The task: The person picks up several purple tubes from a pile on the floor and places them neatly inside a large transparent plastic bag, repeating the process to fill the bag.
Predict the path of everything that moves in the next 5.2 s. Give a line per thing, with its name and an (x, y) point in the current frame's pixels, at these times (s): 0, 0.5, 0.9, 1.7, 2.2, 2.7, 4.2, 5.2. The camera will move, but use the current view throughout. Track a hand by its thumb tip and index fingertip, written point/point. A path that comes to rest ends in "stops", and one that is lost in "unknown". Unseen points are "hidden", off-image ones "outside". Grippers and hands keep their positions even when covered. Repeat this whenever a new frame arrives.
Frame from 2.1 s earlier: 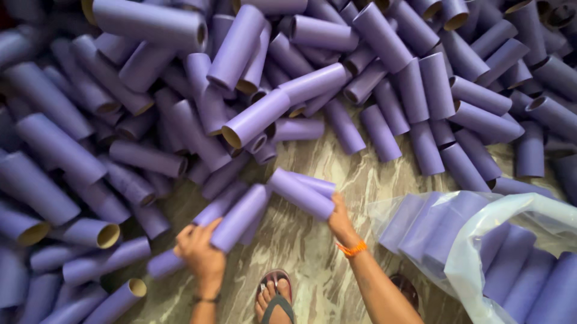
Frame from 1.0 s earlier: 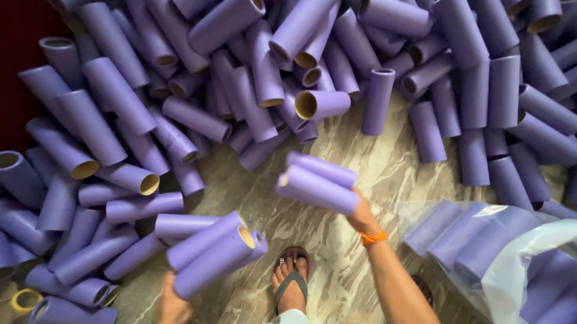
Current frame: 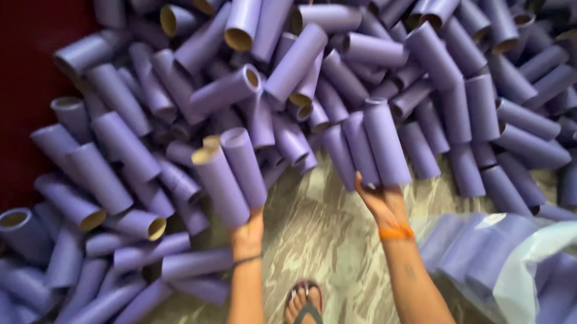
large transparent plastic bag: (509, 265) (509, 265) (509, 265) (509, 265) (509, 265) (434, 257) (439, 253) (457, 271)
bunch of purple tubes: (230, 177) (250, 176) (260, 211) (434, 273) (542, 283) (554, 278) stops
bunch of purple tubes: (365, 147) (393, 142) (406, 156) outside outside outside stops
left hand: (232, 195)/(237, 187) (231, 197)/(228, 187) (247, 234)/(247, 218) outside outside (553, 228)/(525, 217) outside outside
right hand: (386, 162)/(378, 156) (389, 165)/(404, 157) (418, 178)/(426, 167) outside outside outside outside outside

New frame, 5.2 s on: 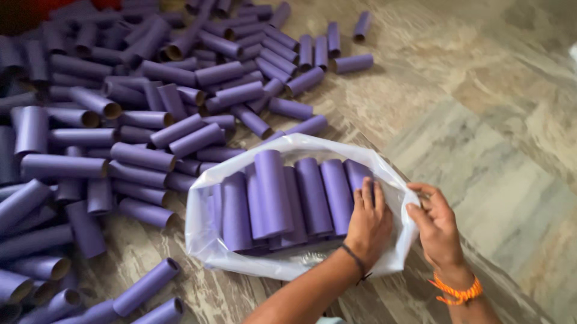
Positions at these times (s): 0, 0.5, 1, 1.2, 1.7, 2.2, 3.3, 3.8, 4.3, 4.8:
large transparent plastic bag: (299, 207) (285, 231) (220, 278) outside (332, 147) stops
bunch of purple tubes: hidden hidden hidden hidden outside (186, 320) outside outside outside outside
left hand: (390, 221)/(389, 199) (185, 226)/(191, 224) (163, 241)/(159, 223) (153, 273)/(133, 246) outside outside outside outside outside outside
right hand: (406, 201)/(408, 182) (269, 226)/(238, 211) (212, 244)/(205, 235) (190, 237)/(187, 232) outside outside/(177, 306) outside (87, 323)/(90, 318) (17, 291)/(13, 291) (6, 318)/outside

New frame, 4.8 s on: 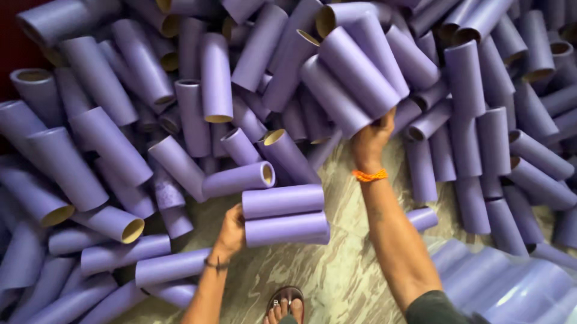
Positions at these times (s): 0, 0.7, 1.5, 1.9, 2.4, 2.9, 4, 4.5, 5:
large transparent plastic bag: (509, 283) (509, 283) (509, 283) (509, 283) (449, 271) (455, 266) (470, 279) (490, 292) (505, 297)
bunch of purple tubes: (285, 215) (278, 237) outside (563, 308) (510, 271) stops
bunch of purple tubes: (354, 74) (386, 245) outside outside outside stops
left hand: (264, 225)/(266, 211) (298, 283)/(309, 278) outside outside outside/(575, 277) outside outside outside outside
right hand: (359, 109)/(377, 91) (405, 268)/(394, 258) outside outside outside outside outside outside outside

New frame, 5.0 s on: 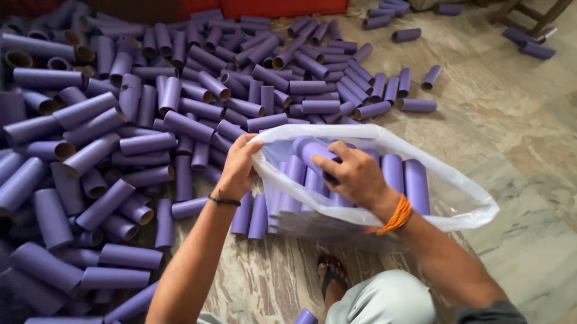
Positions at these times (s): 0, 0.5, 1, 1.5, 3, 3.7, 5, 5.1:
large transparent plastic bag: (361, 184) (370, 188) (370, 199) (374, 196) (313, 199) stops
bunch of purple tubes: hidden hidden hidden hidden (243, 266) (202, 282) outside outside
bunch of purple tubes: hidden hidden hidden hidden hidden (233, 213) (127, 292) (133, 291)
left hand: (264, 142)/(268, 138) (391, 221)/(400, 193) (431, 222)/(443, 204) (465, 238)/(474, 214) (264, 287)/(255, 251) (199, 297)/(199, 289) outside outside
right hand: (323, 186)/(310, 163) (501, 198)/(527, 185) (509, 223)/(504, 215) (509, 215)/(516, 198) (296, 294)/(276, 280) (250, 237)/(235, 231) (146, 282)/(146, 285) (155, 280)/(156, 281)

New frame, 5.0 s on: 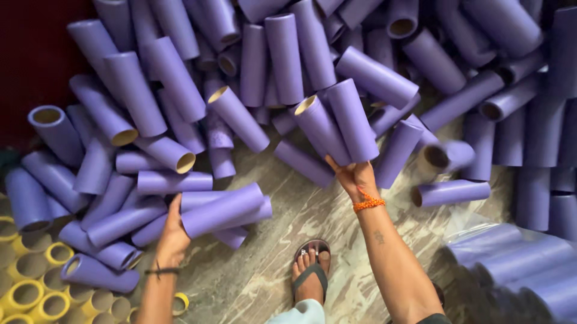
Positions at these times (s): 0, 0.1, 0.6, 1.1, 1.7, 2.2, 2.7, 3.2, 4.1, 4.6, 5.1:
bunch of purple tubes: (225, 210) (225, 203) (233, 204) (359, 230) (302, 254) (245, 246) hidden hidden (303, 171) (303, 157) (356, 235)
bunch of purple tubes: (336, 125) (340, 131) (321, 170) (402, 196) (420, 200) (420, 246) (443, 191) (417, 156) (535, 139) (471, 200) (457, 314)
left hand: (201, 214)/(185, 192) (201, 209)/(199, 197) (194, 186)/(200, 183) (336, 221)/(347, 209) (267, 243)/(274, 223) (208, 243)/(222, 227) (124, 286)/(135, 265) (108, 268)/(109, 240) (287, 191)/(286, 180) (283, 187)/(280, 174) (350, 245)/(367, 238)
right hand: (359, 144)/(348, 138) (365, 152)/(357, 145) (350, 188)/(338, 184) (429, 218)/(418, 205) (444, 229)/(442, 211) (413, 263)/(400, 254) (485, 231)/(480, 214) (389, 200)/(396, 183) (501, 174)/(547, 165) (487, 237)/(502, 218) outside/(451, 322)

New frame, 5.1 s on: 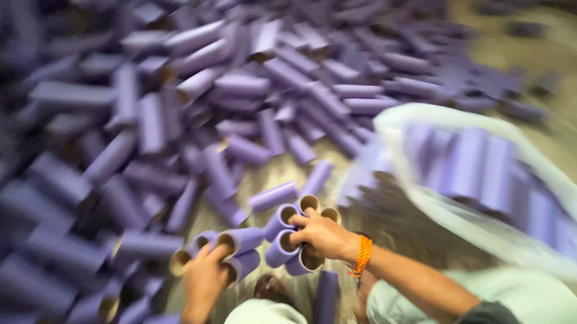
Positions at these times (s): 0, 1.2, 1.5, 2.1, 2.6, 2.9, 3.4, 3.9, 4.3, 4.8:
large transparent plastic bag: (460, 184) (460, 184) (445, 170) (446, 170) (450, 165) (455, 173) (463, 166) (477, 154) (489, 145) (477, 151)
bunch of purple tubes: (221, 253) (434, 128) (434, 128) (434, 128) (434, 128) (434, 128) (434, 128) (434, 128) (434, 128) hidden
bunch of purple tubes: (300, 236) outside outside outside outside outside outside outside outside hidden
left hand: (222, 262)/(226, 248) (423, 91)/(408, 79) (414, 75)/(389, 92) (427, 76)/(413, 78) (436, 74)/(430, 68) (412, 126)/(412, 126) (441, 99)/(442, 102) (420, 67)/(418, 69) (442, 53)/(433, 52) (310, 247)/(327, 232)
right hand: (307, 247)/(295, 243) outside outside/(568, 186) outside/(549, 174) outside outside outside (545, 161)/outside (447, 125)/(439, 112) (383, 237)/(359, 217)

